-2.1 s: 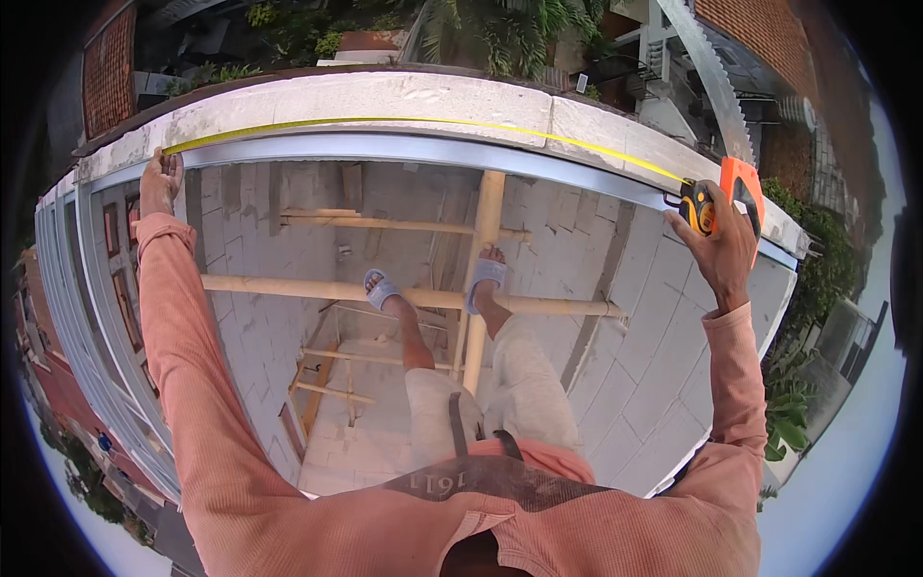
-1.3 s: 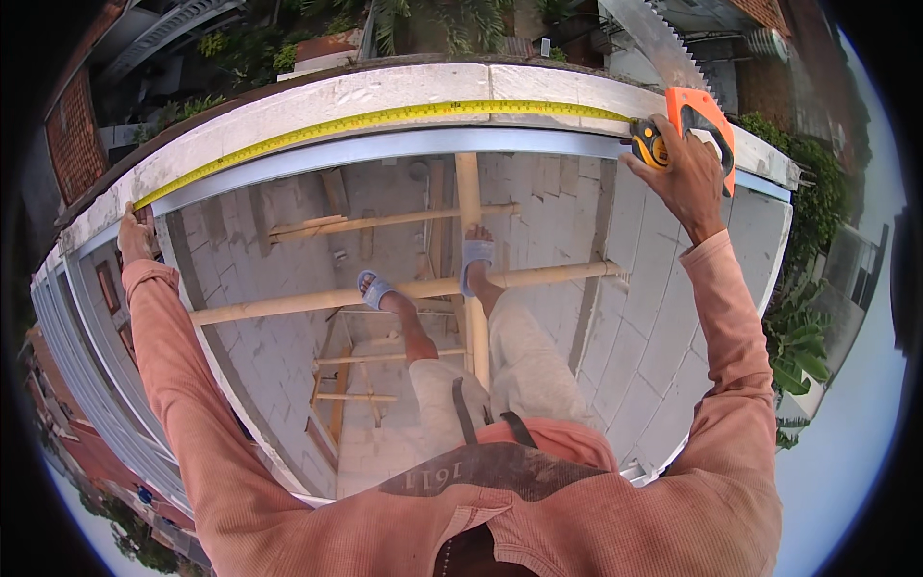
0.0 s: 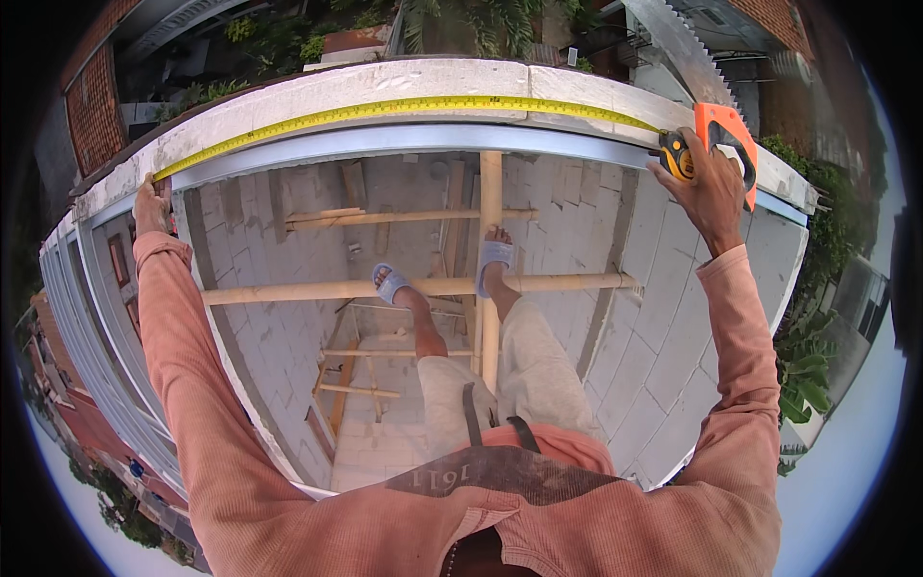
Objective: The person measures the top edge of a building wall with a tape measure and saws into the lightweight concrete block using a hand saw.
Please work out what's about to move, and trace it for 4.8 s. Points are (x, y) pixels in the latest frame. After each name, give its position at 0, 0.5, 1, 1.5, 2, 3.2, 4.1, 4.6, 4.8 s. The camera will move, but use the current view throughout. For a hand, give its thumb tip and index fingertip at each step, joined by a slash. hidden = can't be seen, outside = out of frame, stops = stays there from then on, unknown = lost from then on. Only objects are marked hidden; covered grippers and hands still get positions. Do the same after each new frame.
yellow and black tape measure: (676, 154) (674, 152) (677, 153) (678, 152) (678, 238) (487, 343) (301, 44) (295, 45) (293, 46)
hand saw with orange handle: (702, 79) (703, 79) (704, 79) (704, 78) (696, 116) (517, 129) (642, 162) (608, 184) (592, 210)
left hand: (148, 173)/(152, 171) (147, 174)/(152, 172) (148, 171)/(153, 168) (151, 174)/(157, 171) (102, 224)/(107, 219) (408, 308)/(476, 248) (324, 34)/(284, 32) (318, 37)/(280, 38) (315, 37)/(276, 40)

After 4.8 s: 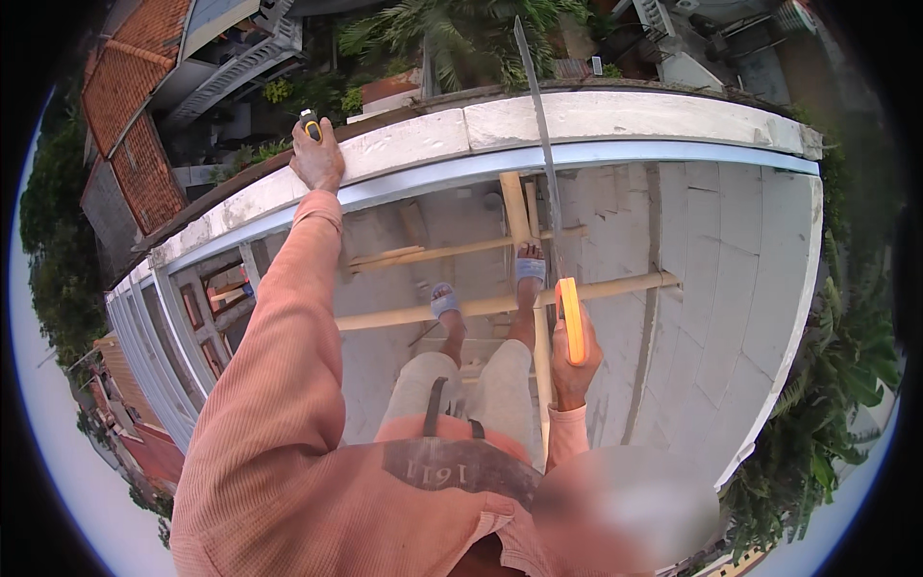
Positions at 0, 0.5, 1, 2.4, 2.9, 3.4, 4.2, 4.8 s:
yellow and black tape measure: (312, 127) (309, 128) (330, 118) (278, 131) (248, 162) (245, 169) (246, 175) (247, 179)
hand saw with orange handle: (555, 209) (552, 161) (437, 46) (441, 29) (454, 24) (458, 24) (455, 31) (453, 37)
left hand: (324, 119)/(299, 123) (324, 122)/(300, 124) (337, 118)/(312, 120) (290, 134)/(268, 126) (256, 159)/(237, 162) (253, 164)/(235, 167) stops
right hand: (561, 325)/(575, 300) (563, 300)/(576, 271) (479, 138)/(478, 91) (461, 104)/(463, 81) (474, 105)/(479, 83) (476, 107)/(477, 86) (466, 110)/(470, 88) (462, 116)/(465, 96)

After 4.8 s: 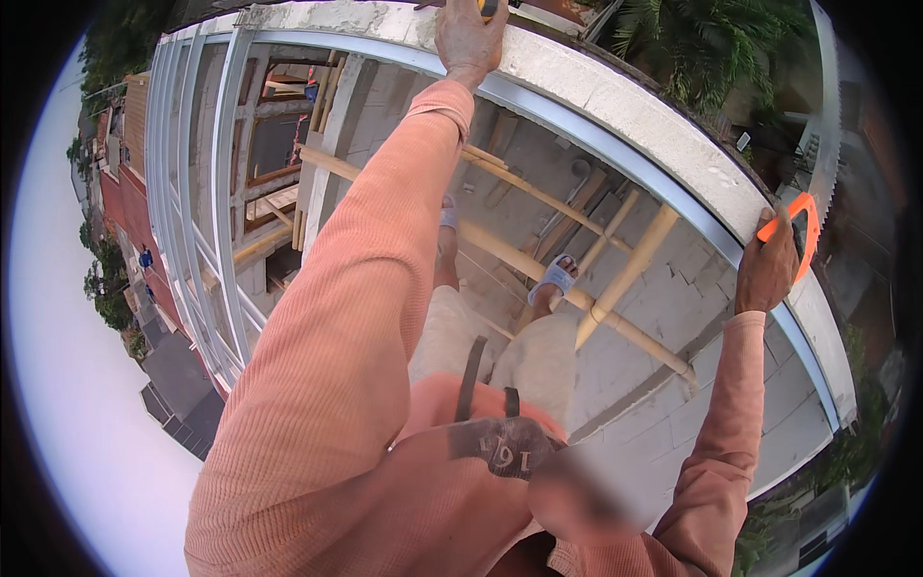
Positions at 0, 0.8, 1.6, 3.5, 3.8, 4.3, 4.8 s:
yellow and black tape measure: (487, 6) outside hidden outside outside outside (260, 89)
hand saw with orange handle: (824, 176) (681, 12) (687, 35) (307, 153) (224, 337) (255, 295) (258, 240)
left hand: outside (546, 17)/outside outside outside outside outside (265, 66)/(273, 89)
right hand: (767, 217)/(781, 208) (647, 76)/(650, 47) (669, 84)/(683, 70) (266, 183)/(292, 196) (208, 308)/(218, 296) (236, 274)/(246, 271) (235, 211)/(244, 215)

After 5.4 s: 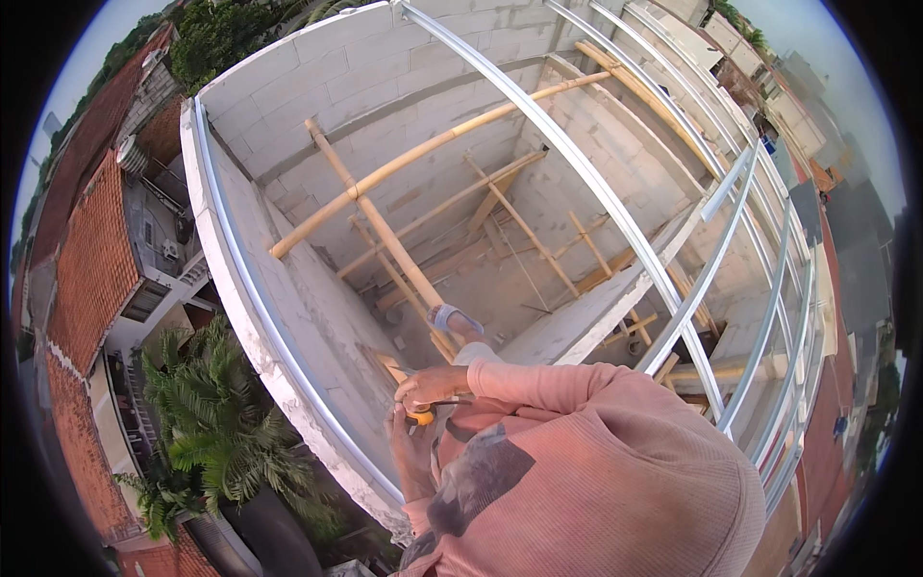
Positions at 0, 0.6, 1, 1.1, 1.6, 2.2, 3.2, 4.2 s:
yellow and black tape measure: (418, 413) (387, 403) (424, 316) (430, 291) (506, 282) (547, 356) (425, 264) (296, 329)
hand saw with orange handle: (397, 371) (375, 374) (412, 314) (418, 290) (494, 252) hidden (413, 243) (277, 308)
left hand: (398, 407)/(400, 405) (373, 410)/(382, 404) (288, 439)/(292, 439) (277, 454)/(282, 453) (278, 498)/(286, 496) (331, 565)/(340, 557) (447, 527)/(442, 523) (455, 533)/(452, 530)
right hand: (409, 412)/(402, 403) (402, 431)/(393, 401) (440, 335)/(430, 308) (455, 308)/(440, 282) (566, 270)/(544, 252) (616, 331)/(588, 332) (409, 221)/(429, 204) (296, 323)/(298, 313)

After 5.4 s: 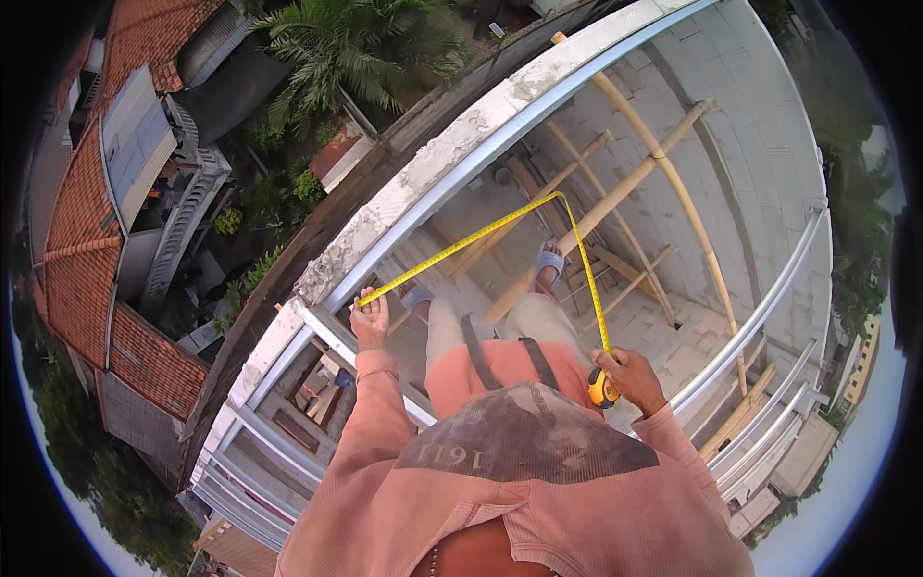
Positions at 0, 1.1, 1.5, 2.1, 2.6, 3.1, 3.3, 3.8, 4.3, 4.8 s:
yellow and black tape measure: (603, 385) (584, 382) (564, 346) (519, 289) (440, 104) stops
hand saw with orange handle: (600, 339) (581, 340) (576, 311) (575, 286) (723, 138) (534, 117) (528, 115) (536, 137) stops
left hand: (351, 302)/(354, 296) (299, 169)/(305, 166) (557, 310)/(556, 281) (533, 294)/(530, 284) (458, 105)/(429, 98) stops
right hand: (597, 353)/(607, 369) (563, 389)/(583, 337) (546, 345)/(577, 303) (604, 334)/(627, 291) (732, 238)/(724, 236) (573, 173)/(585, 183) (563, 165)/(574, 174) (576, 191)/(588, 200) (579, 194)/(586, 198) (581, 196)/(593, 203)

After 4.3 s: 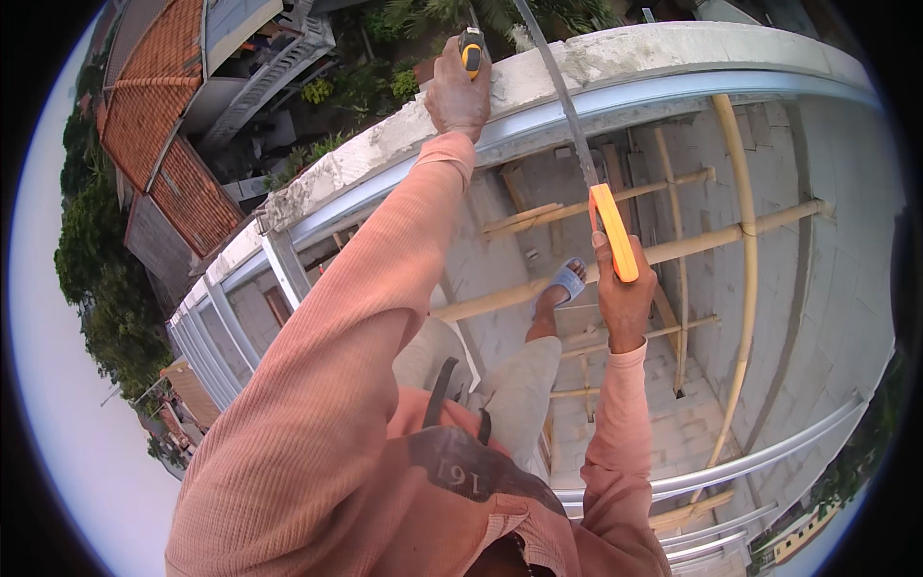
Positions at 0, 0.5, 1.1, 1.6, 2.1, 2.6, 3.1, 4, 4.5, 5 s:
hand saw with orange handle: (578, 138) (582, 145) (577, 157) (575, 141) (575, 137) (578, 145) (573, 136) (589, 207) (597, 232) (593, 228)
right hand: (598, 250)/(607, 259) (599, 254)/(613, 271) (604, 267)/(612, 281) (594, 247)/(604, 256) (600, 240)/(610, 248) (595, 243)/(606, 259) (592, 236)/(605, 249) (605, 310)/(613, 315) (608, 332)/(612, 334) (605, 325)/(611, 327)

